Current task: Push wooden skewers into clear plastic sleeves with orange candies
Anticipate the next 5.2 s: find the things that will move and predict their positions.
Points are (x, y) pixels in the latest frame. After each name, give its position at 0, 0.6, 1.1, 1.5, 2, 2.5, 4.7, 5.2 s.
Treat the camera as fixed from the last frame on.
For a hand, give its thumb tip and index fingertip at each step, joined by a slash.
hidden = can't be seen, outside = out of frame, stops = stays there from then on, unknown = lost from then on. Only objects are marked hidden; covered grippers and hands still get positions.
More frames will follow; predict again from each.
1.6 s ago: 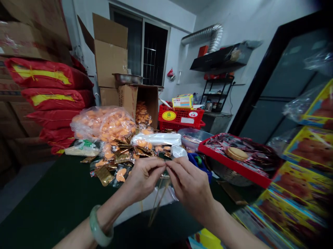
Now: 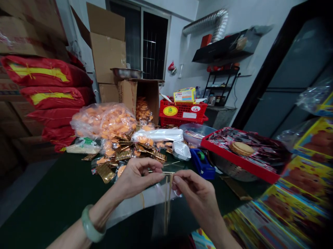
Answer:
clear sleeve with skewers inside: (166, 204) (162, 213) (164, 218) (166, 218) (163, 215) (149, 217) hidden hidden
small bunch of wooden skewers: (168, 168) (168, 168) (168, 168) (168, 168) (168, 168) (168, 168) (168, 168) (158, 171)
left hand: (164, 174)/(164, 171) (159, 174)/(160, 174) (155, 177)/(158, 181) (153, 176)/(160, 184) (146, 163)/(149, 159) (163, 178)/(159, 189) unknown
right hand: (174, 178)/(173, 181) (171, 178)/(169, 170) (171, 180)/(169, 180) (173, 174)/(166, 178) (164, 176)/(171, 171) (161, 183)/(159, 179) (178, 149)/(176, 151) (178, 175)/(174, 175)

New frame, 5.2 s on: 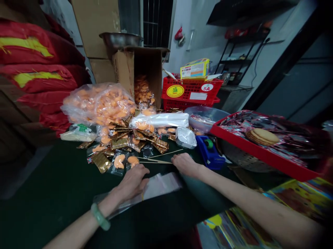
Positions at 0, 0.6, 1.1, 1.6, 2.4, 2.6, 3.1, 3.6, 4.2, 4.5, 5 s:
small bunch of wooden skewers: (157, 161) (169, 121) (209, 128) (167, 130) (182, 141) (178, 144) (186, 162) (193, 172) (192, 172) (192, 170) (189, 169)
left hand: (147, 178)/(150, 178) (159, 157)/(160, 159) (156, 156)/(160, 155) (172, 143)/(173, 143) (171, 154)/(169, 158) (169, 159)/(167, 162) (157, 171)/(161, 175) (150, 187)/(157, 189) (154, 189)/(160, 190) (150, 189)/(152, 193) unknown
right hand: (180, 165)/(176, 165) (182, 143)/(185, 146) (198, 142)/(198, 146) (170, 145)/(169, 150) (185, 131)/(183, 130) (183, 132)/(183, 134) (204, 145)/(204, 149) (209, 159)/(209, 163) (205, 162)/(204, 166) (206, 158)/(205, 164) (199, 159)/(198, 165)

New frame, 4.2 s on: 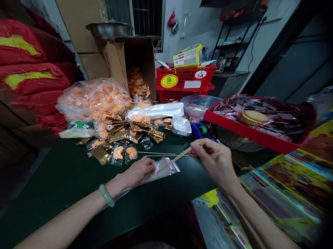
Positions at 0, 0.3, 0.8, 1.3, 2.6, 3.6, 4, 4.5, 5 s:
rubber-banded stack of clear sleeves: (143, 178) (142, 179) (142, 179) (142, 179) (142, 178) (143, 178) (138, 177) (135, 181) (135, 181)
small bunch of wooden skewers: (182, 154) (183, 152) (180, 152) (185, 153) (193, 147) (158, 162) (181, 149) (150, 152) (115, 154)
clear plastic sleeve: hidden hidden hidden hidden hidden (159, 169) (173, 154) (166, 143) (123, 138)
left hand: (151, 174)/(156, 175) (148, 174)/(150, 178) unknown
right hand: (193, 143)/(194, 147) (195, 140)/(195, 146) (188, 142)/(188, 147) (199, 143)/(198, 147) (210, 134)/(211, 137) (164, 154)/(165, 160) (199, 139)/(202, 142) (160, 125)/(163, 130) (132, 116)/(130, 109)

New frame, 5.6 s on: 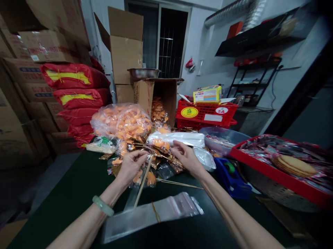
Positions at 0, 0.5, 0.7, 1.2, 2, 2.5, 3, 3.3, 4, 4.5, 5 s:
small bunch of wooden skewers: (143, 182) (150, 196) (143, 221) (154, 235) (188, 241) outside outside outside (180, 248) (178, 235) (179, 215)
clear plastic sleeve: (139, 181) (145, 201) (142, 218) (152, 235) (187, 238) (187, 247) outside outside (179, 241) (177, 229) (177, 210)
left hand: (151, 156)/(150, 155) (161, 168)/(165, 167) (159, 181)/(162, 187) (174, 200)/(186, 196) (191, 196)/(187, 195) (182, 195)/(182, 201) (177, 189)/(185, 201) (194, 202)/(186, 198) (190, 192)/(185, 181) (189, 194)/(183, 209) (183, 185)/(179, 194)
right hand: (170, 153)/(170, 145) (165, 162)/(160, 160) (165, 170)/(161, 174) (202, 169)/(199, 176) (195, 199)/(192, 196) (203, 207)/(196, 210) (205, 208)/(194, 207) (196, 204)/(198, 205) (198, 205)/(206, 220) (196, 203)/(201, 216) (190, 192)/(197, 183)

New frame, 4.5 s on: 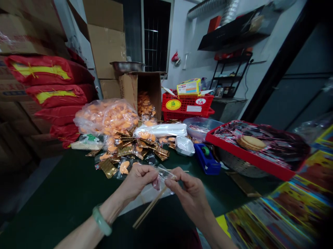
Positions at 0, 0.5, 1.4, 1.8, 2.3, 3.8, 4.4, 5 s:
small bunch of wooden skewers: (150, 206) (153, 191) (164, 186) (206, 111) (189, 118) hidden hidden hidden
clear plastic sleeve: (150, 202) (152, 188) (163, 183) (205, 112) (187, 117) hidden hidden hidden
clear plastic sleeve: hidden hidden hidden hidden hidden (166, 161) (159, 165) (176, 170)
pair of wooden skewers: (166, 169) (166, 169) (166, 169) (166, 169) (166, 169) (166, 169) (163, 169) (171, 151)
left hand: (160, 172)/(157, 186) (158, 166)/(156, 176) (175, 160)/(171, 168) (148, 147)/(146, 156) unknown
right hand: (167, 179)/(171, 189) (164, 171)/(169, 164) (173, 160)/(177, 168) (202, 115)/(202, 117) (187, 112)/(190, 116) (189, 116)/(191, 119) (171, 170)/(169, 171) (180, 158)/(183, 162)

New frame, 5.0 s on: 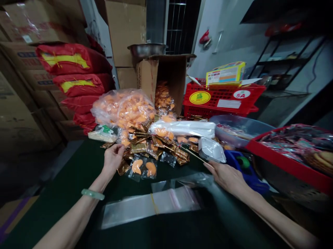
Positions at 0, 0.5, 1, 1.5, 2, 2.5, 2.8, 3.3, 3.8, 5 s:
pair of wooden skewers: (191, 154) (159, 157) (132, 159) (108, 160) (65, 163) (69, 157) (72, 154) (76, 156) (72, 156) hidden
skewer packet with green label: (103, 133) (103, 133) (103, 133) (103, 133) (103, 133) (99, 142) (97, 148) (99, 148) (98, 147) (96, 144)
thick bunch of wooden skewers: hidden hidden hidden hidden hidden hidden hidden hidden (106, 140) (162, 166)
left hand: (126, 148)/(126, 147) (179, 162)/(178, 162) (148, 151)/(151, 156) (114, 167)/(113, 173) (70, 170)/(70, 177) unknown
right hand: (204, 165)/(206, 170) (175, 184)/(170, 175) (187, 184)/(179, 175) (165, 181)/(161, 183) unknown

